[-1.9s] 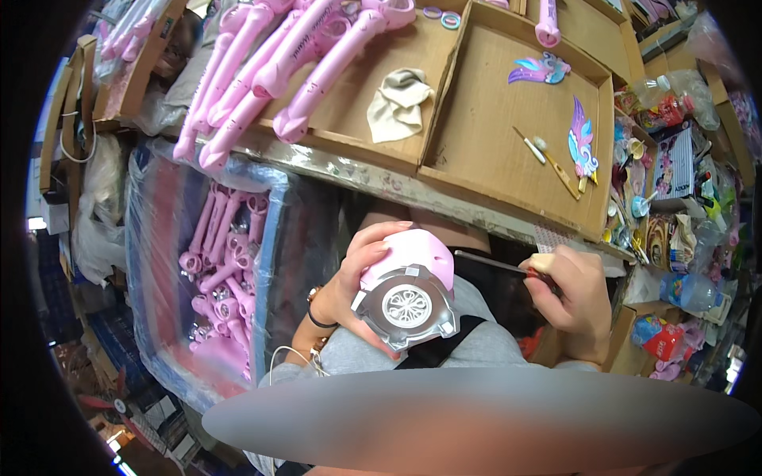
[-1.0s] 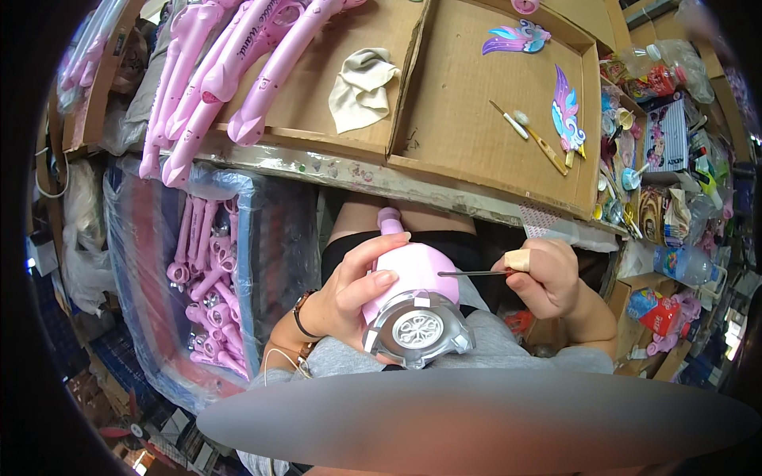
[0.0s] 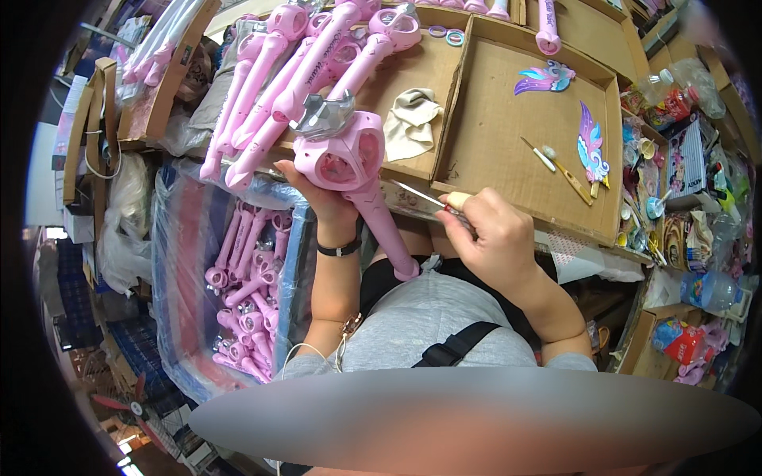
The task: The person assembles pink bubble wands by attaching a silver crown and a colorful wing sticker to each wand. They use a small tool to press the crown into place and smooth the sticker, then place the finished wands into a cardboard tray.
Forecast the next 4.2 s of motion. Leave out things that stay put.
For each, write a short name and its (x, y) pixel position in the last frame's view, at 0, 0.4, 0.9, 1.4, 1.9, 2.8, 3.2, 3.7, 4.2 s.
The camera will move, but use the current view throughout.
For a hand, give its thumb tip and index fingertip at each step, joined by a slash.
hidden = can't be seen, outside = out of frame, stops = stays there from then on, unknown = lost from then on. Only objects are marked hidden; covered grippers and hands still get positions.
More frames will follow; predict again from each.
pink bubble wand with silver crown: (354, 176) (360, 176) (377, 186) (398, 195) (415, 189) (423, 135) (437, 141) (432, 143) (424, 150)
small red-handled screwdriver: (436, 203) (427, 208) (447, 210) (465, 213) (472, 228) (484, 231) (487, 234) (487, 238) (483, 245)
left hand: (273, 166)/(321, 124) (282, 162)/(327, 122) (308, 190)/(349, 143) (356, 217)/(364, 154) (426, 225)/(407, 196) (361, 139)/(443, 96) (457, 183)/(450, 132) (450, 191)/(466, 140) (367, 157)/(444, 108)
right hand: (445, 218)/(452, 207) (439, 224)/(447, 212) (453, 221)/(460, 213) (471, 228)/(474, 217) (481, 245)/(488, 240) (426, 255)/(456, 241) (429, 257)/(461, 243) (429, 261)/(462, 249) (424, 271)/(455, 256)

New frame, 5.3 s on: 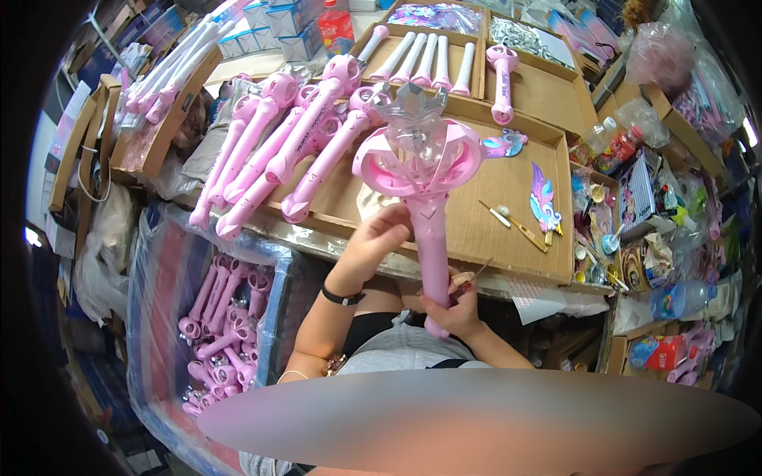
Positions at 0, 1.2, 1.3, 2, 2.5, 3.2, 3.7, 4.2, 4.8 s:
pink bubble wand with silver crown: (425, 200) (387, 208) (381, 204) (348, 242) (371, 247) (369, 248) (387, 238) (393, 243) (398, 239)
small red-handled screwdriver: (469, 280) (447, 284) (438, 290) (469, 231) stops
purple and blue wing decoration: (544, 200) (544, 200) (544, 200) (540, 190) (535, 187) (431, 229) (436, 212) (508, 237) (515, 238)
left hand: (405, 223)/(415, 209) (377, 202)/(414, 179) (318, 183)/(386, 160) (296, 214)/(362, 203) (328, 208)/(391, 210) (323, 211)/(391, 205) (344, 193)/(407, 193) (358, 215)/(408, 225) (356, 210)/(416, 227)
right hand: (421, 298)/(450, 288) (406, 311)/(423, 305) (409, 304)/(417, 303) (537, 212)/(544, 215) (542, 216)/(544, 210) (439, 240)/(435, 247) (417, 261)/(419, 270) (428, 242)/(422, 249) (432, 244)/(424, 252)

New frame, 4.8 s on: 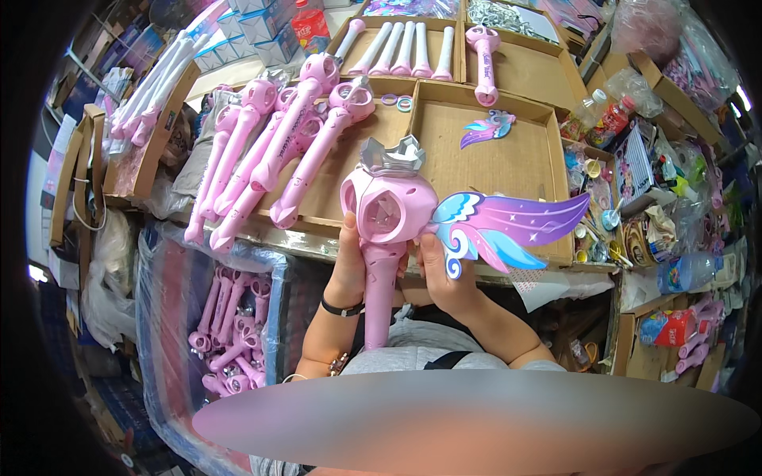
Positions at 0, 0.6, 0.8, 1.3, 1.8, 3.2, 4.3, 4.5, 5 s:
pink bubble wand with silver crown: (386, 236) (377, 224) (399, 235) (379, 230) (384, 234) (318, 243) (366, 256) (364, 257) (373, 262)
purple and blue wing decoration: (500, 228) (514, 167) (528, 151) (479, 235) (481, 212) (488, 137) (526, 167) stops
trimming knife with yellow taped handle: (543, 213) (543, 213) (543, 213) (543, 213) (543, 213) (543, 213) (454, 210) (405, 207) (387, 196)
left hand: (339, 211)/(404, 222) (384, 221)/(370, 188) (423, 257)/(377, 191) (379, 224)/(354, 179) (404, 235)/(357, 186) (277, 244)/(324, 213) (331, 251)/(377, 253) (329, 249)/(373, 250) (332, 248)/(388, 258)
right hand: (420, 238)/(414, 246) (471, 188)/(449, 215) (489, 163)/(451, 188) (411, 238)/(408, 243) (412, 233)/(410, 233) (466, 179)/(471, 193) (470, 242)/(473, 229) (413, 244)/(421, 235) (402, 231)/(414, 223)

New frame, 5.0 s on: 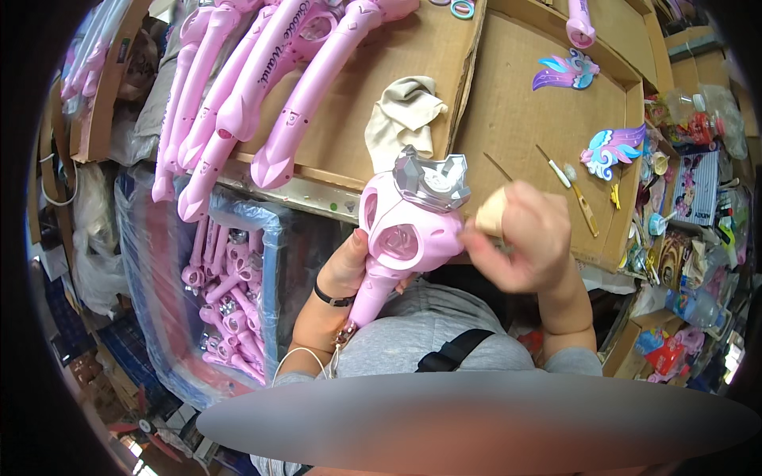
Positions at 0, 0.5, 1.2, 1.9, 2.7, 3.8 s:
trimming knife with yellow taped handle: (476, 233) (461, 245) (459, 244) (457, 235) (475, 249) (469, 252)
left hand: (347, 230)/(420, 229) (341, 228)/(419, 222) (362, 254)/(421, 224) (360, 252)/(422, 230) (358, 253)/(424, 223) (354, 249)/(422, 220)
right hand: (460, 232)/(483, 228) (452, 250)/(472, 244) (452, 246)/(482, 239) (451, 237)/(482, 236) (460, 239)/(487, 234) (454, 244)/(481, 241)

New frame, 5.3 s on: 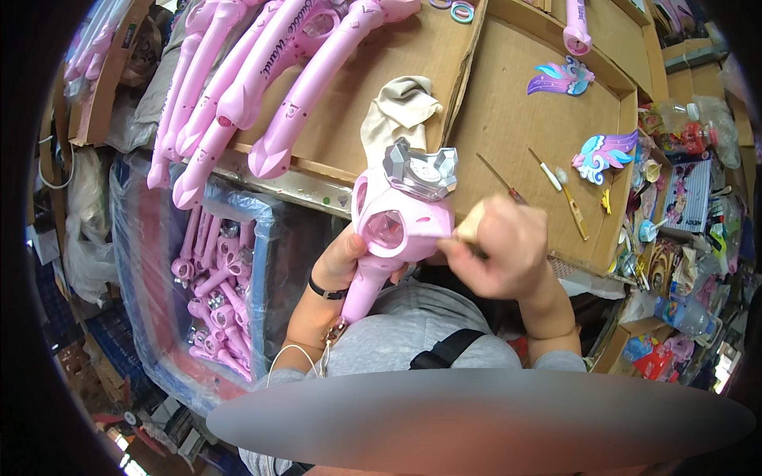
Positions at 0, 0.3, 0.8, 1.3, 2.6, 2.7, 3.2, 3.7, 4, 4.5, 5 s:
trimming knife with yellow taped handle: (460, 242) (461, 225) (475, 222) (442, 231) (479, 201) (482, 212) (460, 232) (447, 245) (445, 235) (455, 224) (482, 232)
right hand: (444, 239)/(469, 239) (451, 224)/(473, 224) (457, 221)/(485, 219) (443, 234)/(460, 225) (458, 201)/(484, 204) (457, 216)/(481, 213) (443, 230)/(464, 228) (441, 234)/(462, 233) (434, 238)/(457, 235) (437, 235)/(460, 236) (464, 233)/(491, 233)

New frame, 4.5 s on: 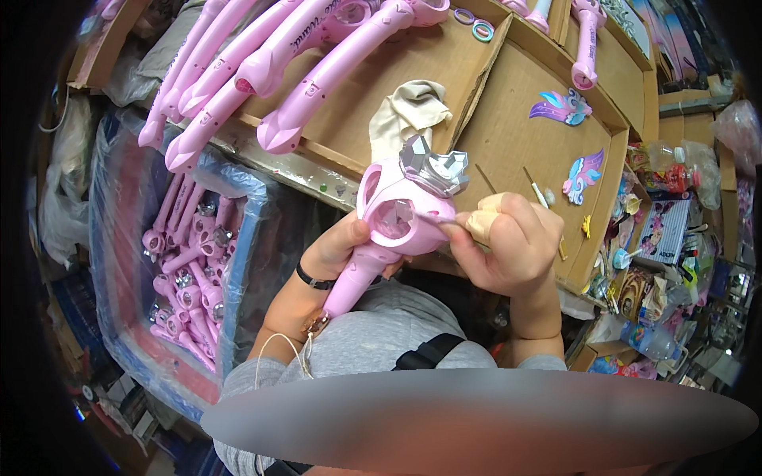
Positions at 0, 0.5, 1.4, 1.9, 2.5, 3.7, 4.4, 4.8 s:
trimming knife with yellow taped handle: (462, 224) (486, 234) (477, 234) (481, 231) (483, 229) (474, 242) (467, 247) (500, 214)
right hand: (442, 233)/(467, 234) (468, 234)/(493, 236) (464, 233)/(490, 238) (465, 232)/(491, 237) (464, 234)/(492, 237) (462, 240)/(488, 241) (456, 244)/(478, 242) (488, 219)/(511, 217)

